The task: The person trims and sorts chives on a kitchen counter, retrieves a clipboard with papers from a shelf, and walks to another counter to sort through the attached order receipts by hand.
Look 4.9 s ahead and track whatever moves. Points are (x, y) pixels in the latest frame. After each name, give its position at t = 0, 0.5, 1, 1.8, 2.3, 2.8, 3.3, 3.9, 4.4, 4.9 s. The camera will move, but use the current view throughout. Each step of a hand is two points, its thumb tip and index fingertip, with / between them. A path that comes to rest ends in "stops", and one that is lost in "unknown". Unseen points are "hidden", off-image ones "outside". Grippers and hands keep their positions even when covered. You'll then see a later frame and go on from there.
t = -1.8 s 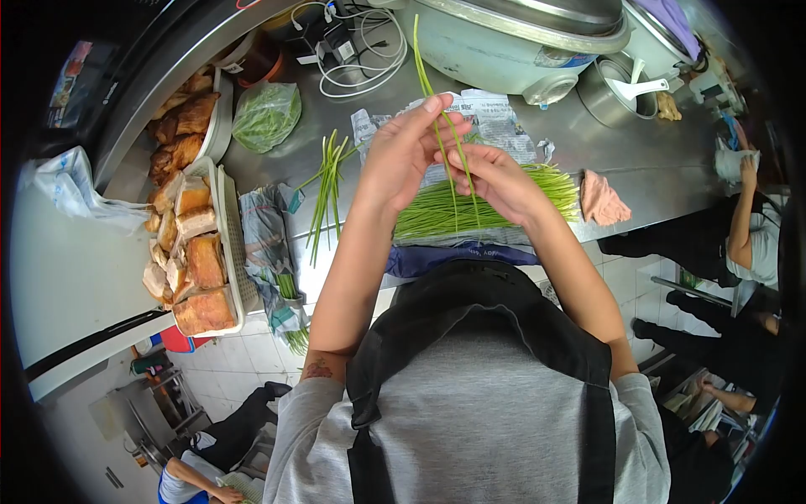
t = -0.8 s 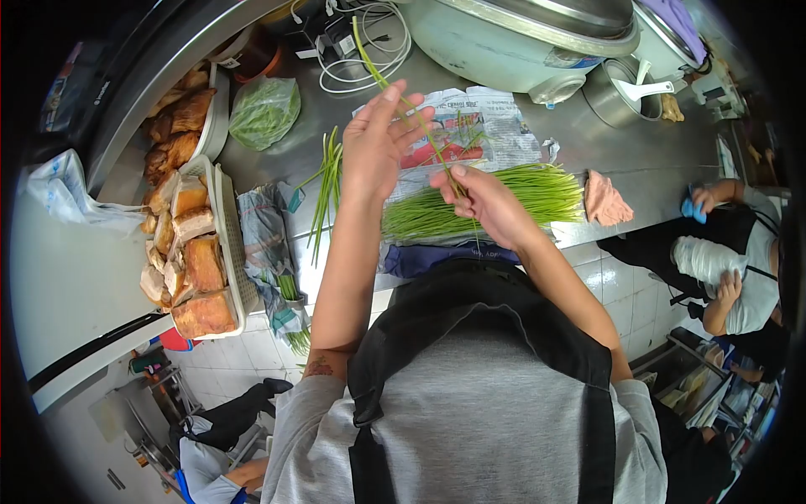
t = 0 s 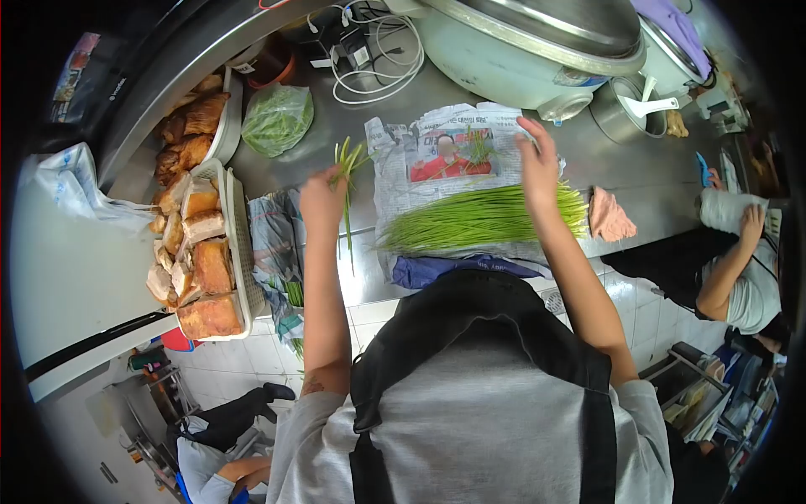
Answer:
green chive stalks: hidden (498, 186) (520, 189) (481, 141) (497, 152) (496, 151) (470, 147) (446, 109) (440, 138) (473, 140)
left hand: (344, 180)/(334, 166) (523, 190)/(527, 183) (533, 185)/(530, 181) (482, 118)/(491, 121) (497, 141)/(504, 140) (500, 141)/(503, 144) (466, 126)/(478, 132) (441, 105)/(447, 96) (453, 118)/(453, 117) (492, 137)/(492, 131)

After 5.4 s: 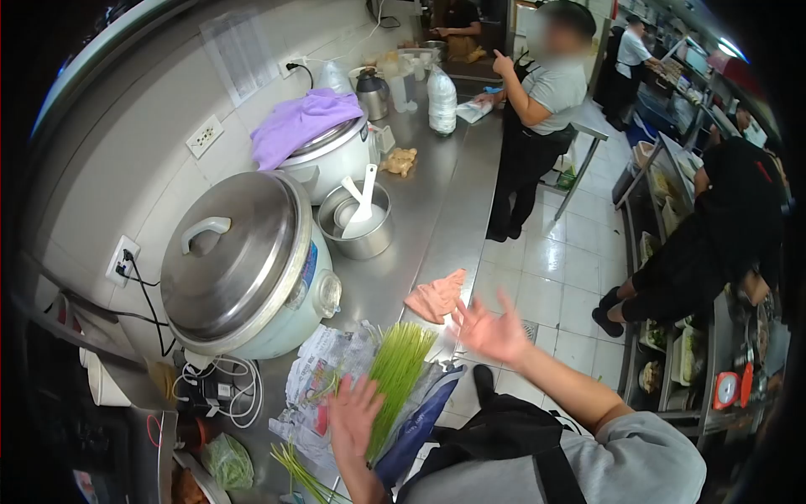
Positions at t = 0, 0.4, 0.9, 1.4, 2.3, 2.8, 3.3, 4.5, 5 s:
worn brown taped folder: hidden hidden hidden hidden hidden hidden hidden (158, 473) (490, 278)
left hand: (359, 398)/(348, 381) (482, 273)/(484, 275) (176, 503)/(169, 495) unknown
right hand: (500, 288)/(473, 289) (556, 232)/(518, 241) (502, 276)/(497, 289) outside unknown

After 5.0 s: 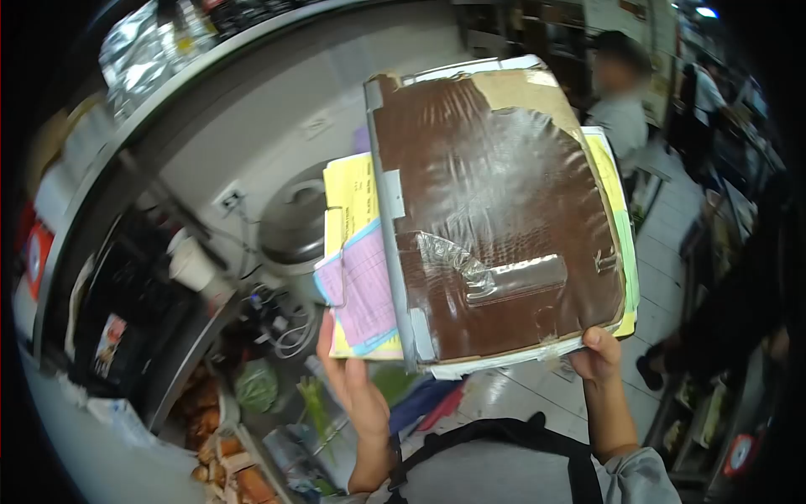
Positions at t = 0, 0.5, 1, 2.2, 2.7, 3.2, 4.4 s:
worn brown taped folder: (494, 217) (669, 242) (684, 206) (693, 118) (691, 130) (688, 119) (685, 109)
clipboard with yellow, blue and purple forms: (363, 258) (710, 274) (712, 235) (693, 142) (706, 135) (703, 124) (696, 117)
left hand: (340, 354)/(322, 319) (650, 234)/(633, 208) (677, 184)/(674, 183) (681, 139)/(686, 142) (698, 137)/(698, 135) (698, 124)/(696, 124) (688, 107)/(689, 109)
right hand: (590, 339)/(573, 291) (684, 324)/(686, 298) (696, 252)/(690, 247) (704, 154)/(703, 157) (716, 148)/(714, 152) (711, 138)/(710, 141) (710, 123)/(707, 126)

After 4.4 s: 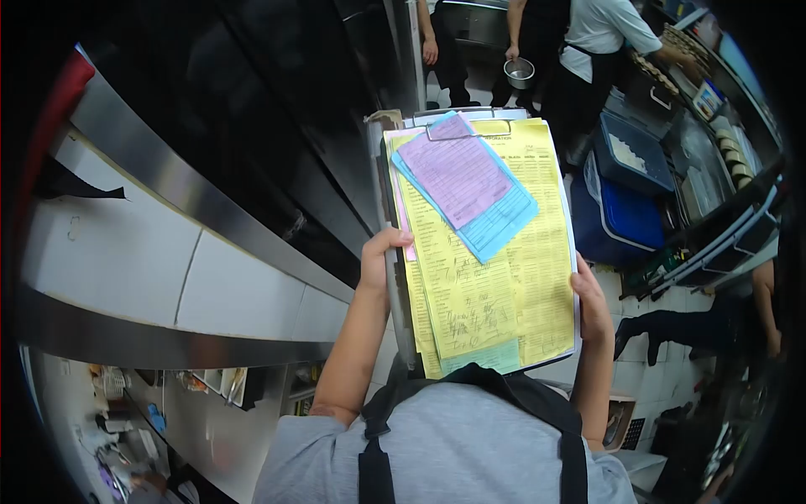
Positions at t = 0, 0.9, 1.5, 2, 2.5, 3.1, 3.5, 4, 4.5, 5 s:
worn brown taped folder: (390, 239) (295, 263) (202, 454) (210, 477) (214, 463) (206, 460) stops
clipboard with yellow, blue and purple forms: (481, 246) (408, 227) (203, 370) (225, 463) (233, 456) (224, 454) stops
left hand: (403, 232)/(429, 220) (325, 350)/(316, 324) (246, 483)/(222, 467) outside (234, 499)/(228, 496) (249, 473)/(243, 470) (274, 472)/(258, 465) (236, 430)/(231, 427) (209, 424)/(207, 421) (228, 435)/(225, 429)
right hand: (572, 271)/(564, 245) (495, 290)/(475, 251) (312, 398)/(276, 367) (231, 476)/(229, 462) (248, 469)/(236, 451) (239, 471)/(232, 455) (237, 472)/(231, 456) (239, 466)/(236, 452) stops

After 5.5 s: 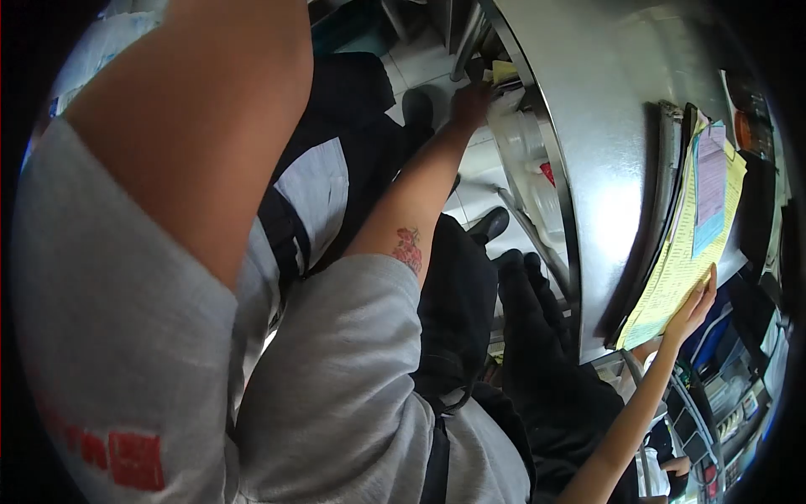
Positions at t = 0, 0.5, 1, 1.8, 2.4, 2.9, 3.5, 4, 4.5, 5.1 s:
clipboard with yellow, green and pink forms: (506, 76) (506, 76) (506, 76) (505, 78) (512, 79) (519, 93) (546, 156) outside hidden (715, 323)
left hand: (493, 94)/(487, 85) (510, 72)/(507, 69) (503, 76)/(502, 70) (482, 78)/(484, 74) (496, 86)/(501, 73) (514, 91)/(519, 81) (478, 191)/(482, 158) outside outside (689, 254)/(650, 194)
right hand: (703, 284)/(713, 267) (704, 283)/(712, 269) (704, 284)/(712, 268) (702, 282)/(712, 267) (703, 284)/(712, 268) (704, 286)/(712, 270) (707, 289)/(717, 273) (631, 374)/(608, 321) outside/(676, 483) (705, 308)/(704, 291)

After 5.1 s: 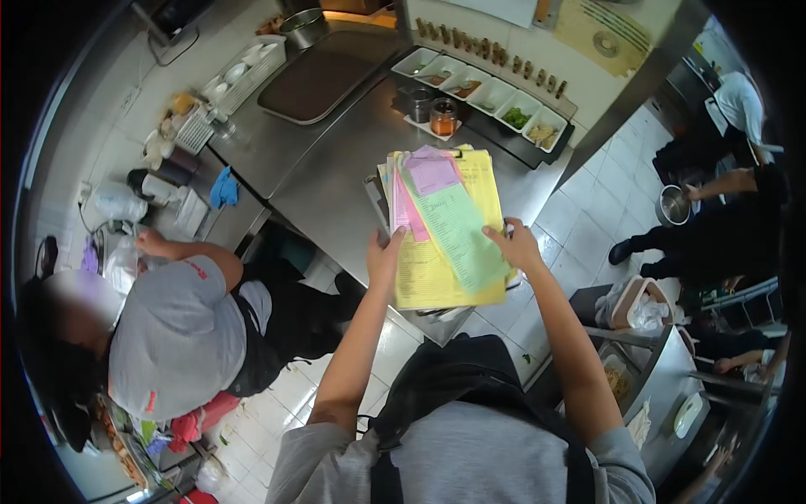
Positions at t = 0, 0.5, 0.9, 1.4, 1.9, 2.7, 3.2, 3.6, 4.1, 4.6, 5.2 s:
worn brown taped folder: (377, 199) (478, 168) (658, 148) (673, 114) hidden hidden hidden hidden hidden hidden hidden
clipboard with yellow, blue and purple forms: (385, 189) (508, 146) (672, 155) hidden hidden hidden hidden hidden hidden hidden hidden
clipboard with yellow, green and pink forms: (447, 229) (569, 228) (683, 217) (687, 158) (650, 129) (669, 155) (673, 160) (657, 158) (619, 154) (557, 265) (517, 378)
glossy black swing door: hidden hidden (694, 71) (694, 71) (651, 25) (774, 196) (759, 332) (732, 382) (713, 337) hidden hidden
left hand: (399, 229)/(378, 231) (535, 246)/(509, 215) (670, 213)/(654, 159) (669, 101)/(663, 74) (651, 38)/(624, 16) (722, 145)/(726, 148) (705, 195)/(717, 223) (677, 224)/(675, 250) (679, 309)/(665, 307) (588, 278)/(573, 288) (547, 370)/(543, 376)
right hand: (485, 231)/(510, 225) (596, 276)/(580, 260) (687, 256)/(680, 244) (690, 177)/(689, 178) (663, 146)/(659, 142) (680, 160)/(672, 148) (681, 163)/(675, 151) (667, 163)/(662, 152) (639, 162)/(629, 151) (580, 233)/(560, 237) (506, 354)/(483, 359)

